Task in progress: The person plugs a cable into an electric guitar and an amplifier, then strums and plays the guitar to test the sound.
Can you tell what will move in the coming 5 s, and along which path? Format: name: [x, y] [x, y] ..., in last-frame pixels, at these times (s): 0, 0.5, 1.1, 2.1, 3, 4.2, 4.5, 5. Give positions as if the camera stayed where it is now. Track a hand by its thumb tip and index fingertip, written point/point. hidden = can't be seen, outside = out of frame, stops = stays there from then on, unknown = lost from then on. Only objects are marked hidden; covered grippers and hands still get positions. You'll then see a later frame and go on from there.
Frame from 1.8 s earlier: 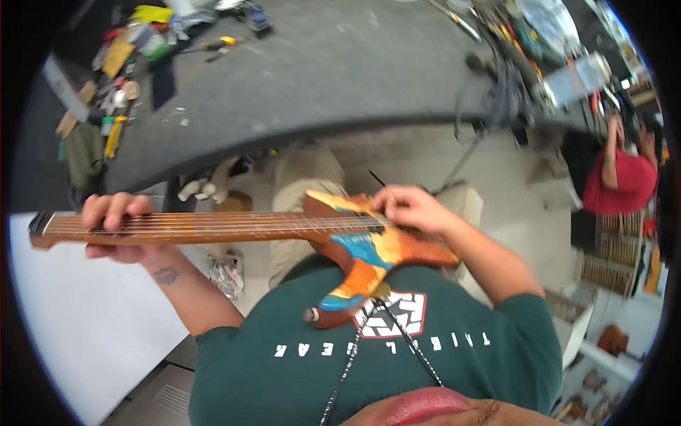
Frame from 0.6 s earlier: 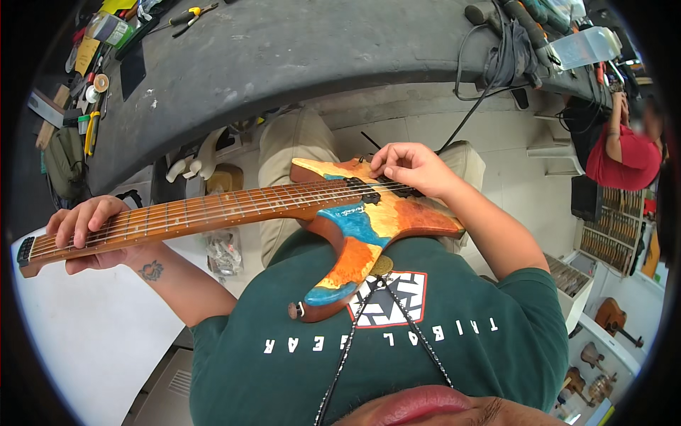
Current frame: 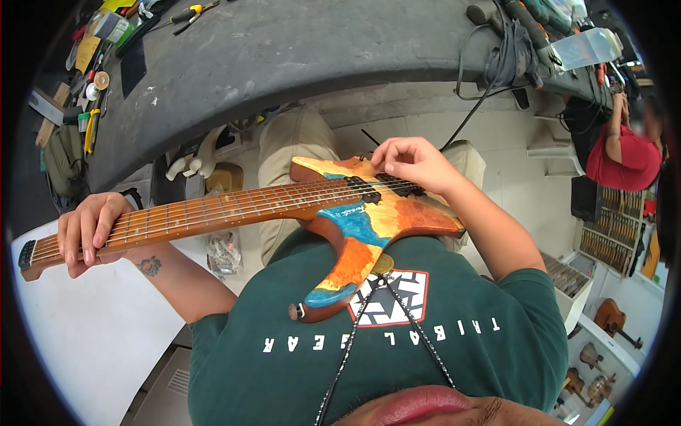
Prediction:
left hand: [76, 275]/[69, 255] [77, 281]/[66, 254] [221, 262]/[240, 200] [244, 233]/[232, 191] [242, 238]/[232, 191] [244, 242]/[233, 196] [243, 238]/[234, 193] [246, 240]/[234, 200]
right hand: [386, 169]/[391, 173] [395, 179]/[403, 182] [389, 173]/[396, 175] [375, 171]/[376, 174] [372, 166]/[372, 169] [370, 170]/[373, 174] [372, 175]/[374, 178] [378, 176]/[380, 178]

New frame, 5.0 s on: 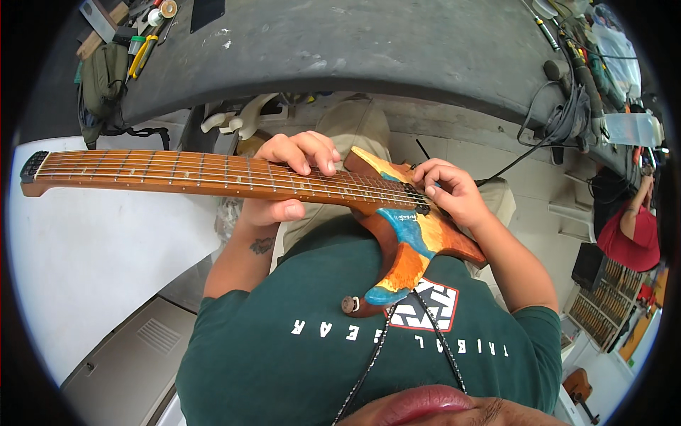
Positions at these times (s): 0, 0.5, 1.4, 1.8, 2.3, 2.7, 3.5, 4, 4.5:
left hand: [303, 216]/[300, 170] [279, 216]/[283, 168] [247, 223]/[279, 169] [219, 216]/[257, 172] [217, 216]/[253, 169] [215, 218]/[249, 170] [209, 222]/[270, 185] [205, 221]/[274, 185] [224, 225]/[293, 192]
right hand: [427, 190]/[429, 192] [429, 185]/[430, 189] [433, 193]/[431, 197] [434, 184]/[437, 190] [438, 195]/[439, 199] [438, 192]/[441, 196] [437, 205]/[446, 208] [438, 192]/[438, 194] [432, 188]/[434, 192]

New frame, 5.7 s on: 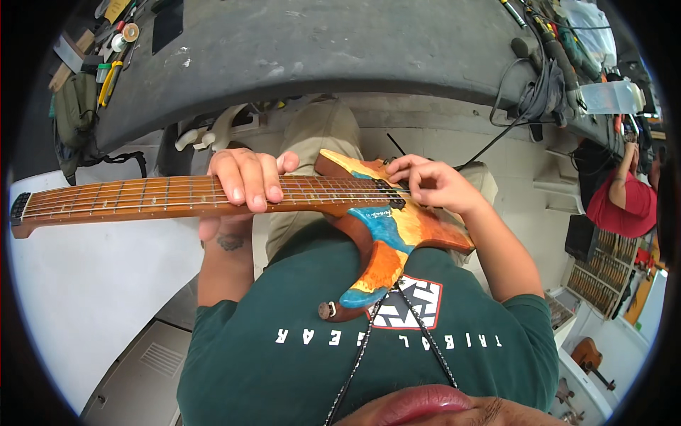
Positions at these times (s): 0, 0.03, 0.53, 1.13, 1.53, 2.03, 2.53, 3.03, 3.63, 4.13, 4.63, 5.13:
multicolored headless electric guitar: [349, 199] [349, 199] [350, 199] [347, 200] [336, 200] [335, 204] [322, 210] [332, 207] [337, 207] [342, 204] [340, 207] [335, 213]
left hand: [200, 241]/[234, 203] [198, 240]/[237, 201] [201, 238]/[252, 191] [186, 249]/[202, 168] [165, 237]/[184, 203] [105, 231]/[112, 211] [74, 235]/[59, 197] [69, 230]/[74, 197] [72, 227]/[68, 191] [73, 228]/[76, 207] [79, 223]/[78, 201] [83, 226]/[77, 201]
right hand: [413, 195]/[419, 196] [412, 194]/[418, 195] [410, 188]/[416, 191] [413, 187]/[417, 190] [415, 181]/[422, 182] [414, 174]/[418, 177] [416, 188]/[423, 190] [413, 184]/[418, 187] [414, 182]/[420, 186] [413, 181]/[415, 186] [412, 178]/[417, 183] [415, 188]/[420, 192]

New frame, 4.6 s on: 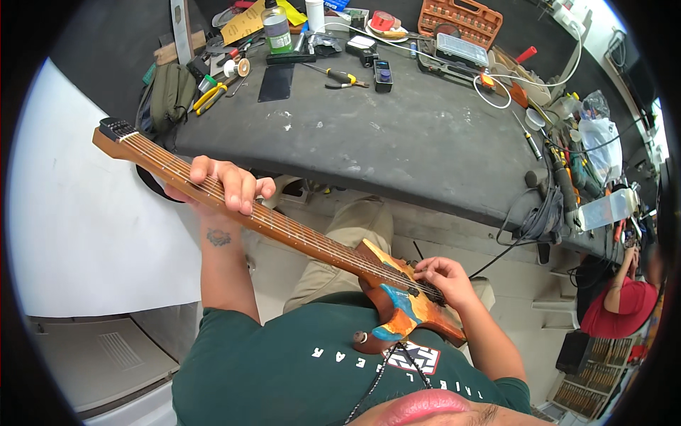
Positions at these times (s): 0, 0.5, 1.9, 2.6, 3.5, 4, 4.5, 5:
multicolored headless electric guitar: [377, 278] [374, 280] [390, 277] [377, 278] [389, 278] [389, 253] [469, 281] [501, 281]
left hand: [167, 190]/[193, 176] [171, 195]/[193, 176] [165, 195]/[174, 140] [161, 197]/[168, 151] [378, 248]/[366, 242] [372, 213]/[362, 209] [449, 248]/[445, 247] [473, 258]/[464, 263]
right hand: [426, 278]/[429, 282] [427, 285]/[430, 289] [433, 263]/[435, 267] [401, 257]/[405, 261] [441, 266]/[440, 268] unknown

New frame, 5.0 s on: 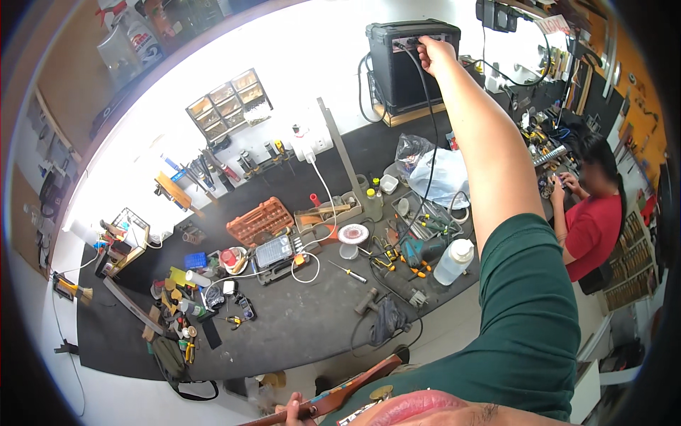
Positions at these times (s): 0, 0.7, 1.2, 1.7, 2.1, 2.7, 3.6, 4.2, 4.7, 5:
multicolored headless electric guitar: [330, 399] [334, 395] [333, 393] [332, 394] [332, 391] [330, 394] [308, 400] [312, 415] [311, 423] [306, 422]
left hand: [298, 403]/[296, 405] [304, 397]/[307, 390] [304, 395]/[303, 388] [304, 395]/[302, 390] [304, 394]/[300, 391] [302, 395]/[297, 396] [284, 397]/[277, 397] [292, 419]/[289, 416] outside outside/[268, 425]
right hand: [419, 36]/[420, 43] [409, 39]/[408, 47] [414, 38]/[408, 47] [418, 35]/[415, 45] [415, 37]/[413, 44] [415, 38]/[410, 48] [344, 349]/[347, 342] [330, 400]/[333, 401] [327, 405]/[328, 406] [343, 406]/[348, 405]

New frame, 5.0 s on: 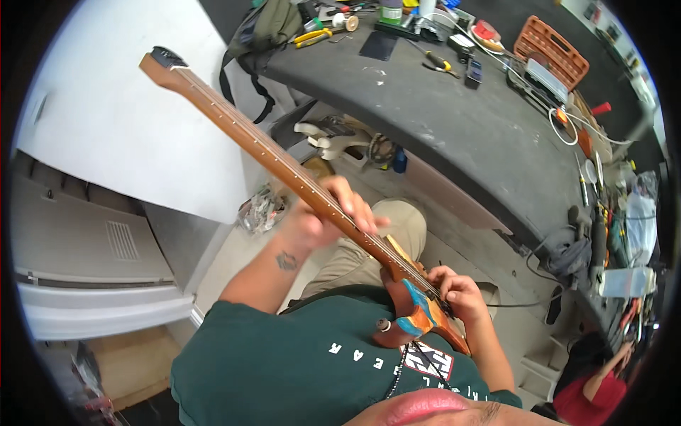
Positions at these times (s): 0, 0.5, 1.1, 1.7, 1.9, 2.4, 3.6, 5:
left hand: [312, 227]/[345, 212] [196, 142]/[217, 126] [187, 144]/[207, 120] [187, 141]/[207, 122] [188, 143]/[206, 123] [193, 149]/[219, 136] [218, 165]/[244, 153] [184, 147]/[192, 133]
right hand: [450, 295]/[446, 301] [437, 287]/[441, 293] [435, 293]/[439, 296] [441, 265]/[439, 269] [435, 288]/[438, 292] [436, 273]/[438, 275] [435, 280]/[440, 281] [444, 286]/[446, 293]

